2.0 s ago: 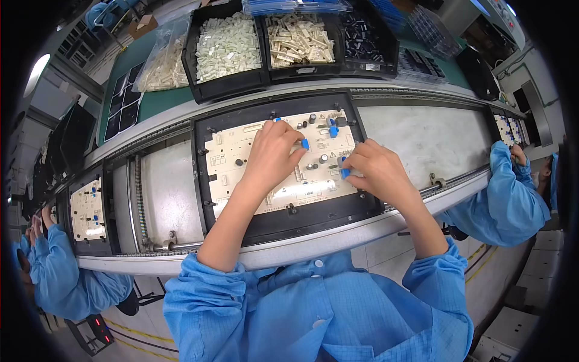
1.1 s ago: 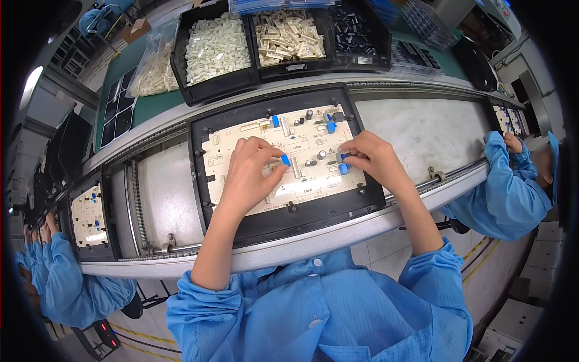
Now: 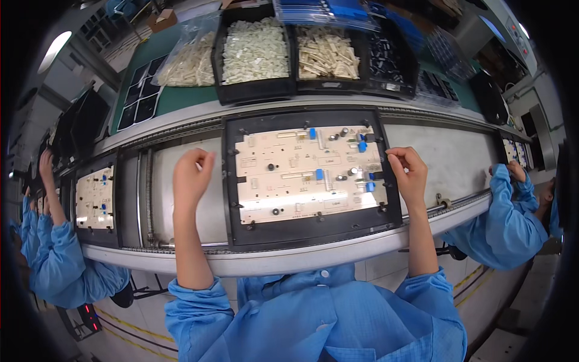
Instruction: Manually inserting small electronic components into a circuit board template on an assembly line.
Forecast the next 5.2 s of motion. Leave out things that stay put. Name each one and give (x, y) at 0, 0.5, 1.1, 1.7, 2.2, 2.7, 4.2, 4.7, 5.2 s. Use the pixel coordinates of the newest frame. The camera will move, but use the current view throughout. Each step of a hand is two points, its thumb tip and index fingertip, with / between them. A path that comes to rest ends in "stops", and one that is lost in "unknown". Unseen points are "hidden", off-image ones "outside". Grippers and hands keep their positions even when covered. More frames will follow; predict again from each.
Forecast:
black pallet with cream circuit board: (310, 175) (310, 175) (310, 175) (362, 165) (387, 160) stops
left hand: (212, 155)/(208, 160) (242, 162)/(238, 166) (271, 176)/(276, 167) (266, 180)/(269, 174) (268, 182)/(270, 177) (266, 183)/(269, 178) (46, 208)/(35, 200) (39, 208)/(28, 194) (37, 203)/(26, 195)
right hand: (392, 157)/(390, 153) (284, 240)/(281, 234) (290, 259)/(276, 235) (293, 236)/(287, 220) (301, 228)/(293, 217) (298, 228)/(291, 219) (293, 229)/(287, 223) stops

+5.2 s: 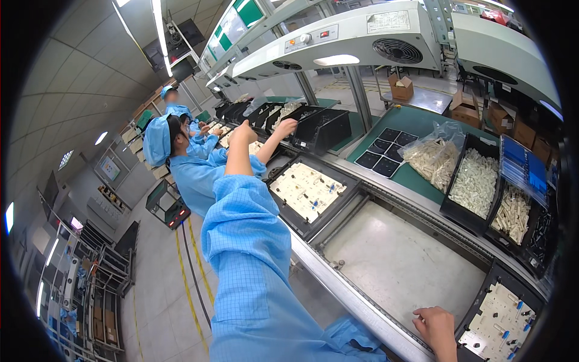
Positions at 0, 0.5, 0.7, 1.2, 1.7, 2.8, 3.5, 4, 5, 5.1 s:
black pallet with cream circuit board: (307, 191) (307, 191) (307, 191) (314, 193) (345, 217) (431, 284) stops
small white connector: hidden hidden hidden hidden hidden hidden (471, 191) (429, 247) (423, 264) (423, 263)
left hand: (253, 137)/(245, 121) (261, 132)/(252, 118) (294, 160)/(290, 153) (317, 234)/(305, 232) (356, 279)/(342, 276) (469, 193)/(471, 193) (465, 194)/(469, 189) (422, 248)/(427, 246) (419, 266)/(423, 258) (419, 266)/(423, 259)
right hand: (415, 323)/(417, 316) (416, 320)/(418, 313) (416, 321)/(417, 315) (412, 323)/(412, 317) (494, 242)/(496, 235) (446, 243)/(449, 237) (435, 243)/(437, 242) (505, 223)/(507, 219) (483, 257)/(484, 252) (481, 268)/(481, 262)

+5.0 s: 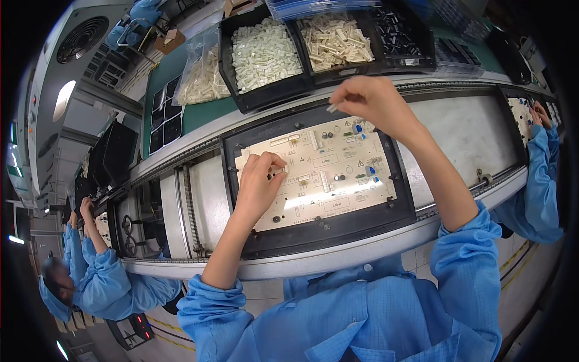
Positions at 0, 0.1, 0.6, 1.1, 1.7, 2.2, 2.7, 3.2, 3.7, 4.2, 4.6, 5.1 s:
long cream connector: (333, 108) (340, 119) (350, 133) (323, 166) (290, 181) (311, 176) stops
small white connector: hidden hidden hidden (267, 68) (253, 72) (267, 182) (310, 200) (311, 202) (313, 200) hidden hidden hidden
black cylindrical capacitor: hidden hidden hidden hidden hidden hidden hidden hidden (379, 75) (344, 143) (334, 144) (354, 119)
black cylindrical capacitor: hidden hidden hidden hidden hidden hidden hidden hidden hidden (349, 140) (361, 131) (380, 118)
left hand: (283, 175)/(279, 166) (283, 176)/(279, 167) (281, 186)/(285, 171) (262, 80)/(267, 72) (253, 80)/(252, 74) (267, 187)/(263, 180) (301, 211)/(306, 203) (306, 215)/(306, 209) (305, 216)/(315, 203) (339, 169)/(330, 134) (336, 151)/(337, 133) (349, 120)/(345, 115)
right hand: (341, 106)/(336, 100) (349, 118)/(343, 112) (359, 136)/(356, 131) (339, 157)/(338, 152) (308, 173)/(309, 172) (339, 125)/(340, 119) (385, 49)/(387, 44) (382, 31)/(384, 28) (377, 80)/(370, 70) (345, 148)/(337, 137) (358, 140)/(350, 128) (382, 117)/(376, 108)

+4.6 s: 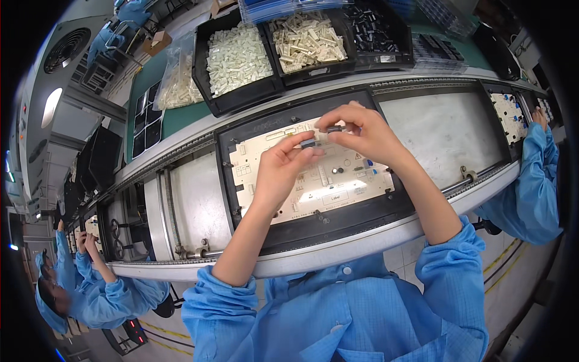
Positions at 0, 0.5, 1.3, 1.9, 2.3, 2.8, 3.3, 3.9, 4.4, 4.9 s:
black cylindrical capacitor: (308, 144) (330, 118) (343, 118) stops
black cylindrical capacitor: (334, 129) (355, 116) (354, 133) (359, 155) stops
black box relay: hidden hidden hidden hidden hidden hidden (443, 48) (427, 66) (365, 119) (369, 119)
left hand: (311, 151)/(312, 133) (326, 119)/(323, 114) (321, 117)/(315, 99) (226, 157)/(218, 143) (236, 162)/(232, 153) (236, 171)/(233, 157) (219, 177)/(208, 159) (242, 143)/(241, 123) (248, 138)/(251, 124) (248, 138)/(251, 125)
right hand: (333, 139)/(325, 127) (359, 115)/(353, 106) (360, 132)/(354, 125) (369, 153)/(363, 148) (370, 154)/(365, 148) (376, 148)/(370, 137) (444, 55)/(441, 44) (429, 72)/(426, 63) (371, 122)/(368, 112) (391, 147)/(382, 136)

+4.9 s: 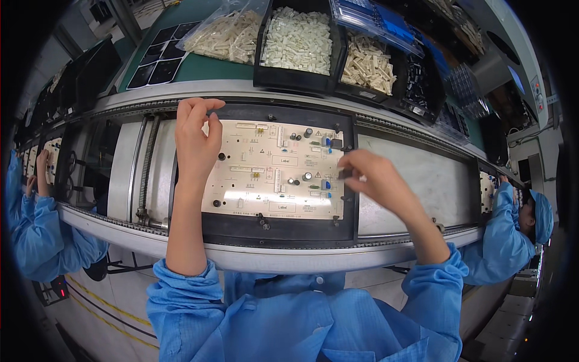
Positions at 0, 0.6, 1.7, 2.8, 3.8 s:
black box relay: (345, 174) (338, 186) stops
small blue block component: hidden hidden (349, 97) (271, 128) (280, 129)
left hand: (212, 116)/(219, 105) (214, 117)/(223, 107) (230, 128)/(238, 120) (280, 135)/(281, 120) (279, 131)/(284, 123)
right hand: (350, 179)/(344, 165) (342, 193)/(338, 177) (340, 101)/(341, 89) (336, 157)/(330, 148) (340, 159)/(338, 148)

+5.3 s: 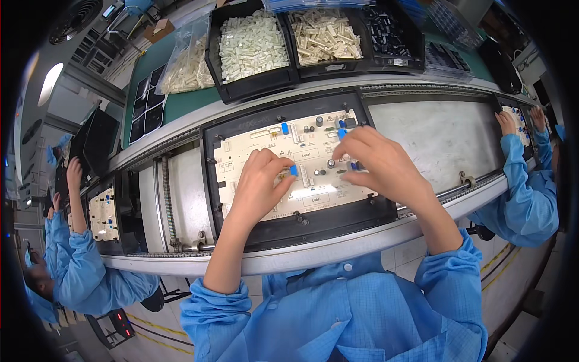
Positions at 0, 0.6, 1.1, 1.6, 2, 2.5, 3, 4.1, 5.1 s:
black pallet with cream circuit board: (294, 167) (294, 167) (393, 148) (415, 146) stops
black pallet with cream circuit board: (103, 215) (103, 215) (103, 215) (104, 217) (111, 214) (173, 196) (265, 175) stops
small blue block component: (293, 170) (425, 150) stops
small blue block component: (356, 166) (462, 160) stops
long cream connector: hidden hidden hidden hidden hidden hidden (320, 30) (226, 129) (235, 142)
small white connector: hidden hidden hidden hidden hidden hidden hidden (210, 124) (240, 170)
left hand: (290, 178)/(289, 168) (201, 185)/(199, 189) (305, 195)/(305, 173) (133, 238)/(122, 241) (142, 234)/(131, 242) (251, 242)/(234, 242) (260, 72)/(260, 62) (208, 128)/(209, 121) (238, 174)/(232, 172)
right hand: (350, 180)/(342, 161) (342, 158)/(340, 153) (328, 186)/(325, 178) (324, 196)/(322, 192) (328, 156)/(328, 152) (326, 41)/(322, 37) (322, 34)/(323, 25) (238, 137)/(236, 135) (298, 65)/(286, 54)

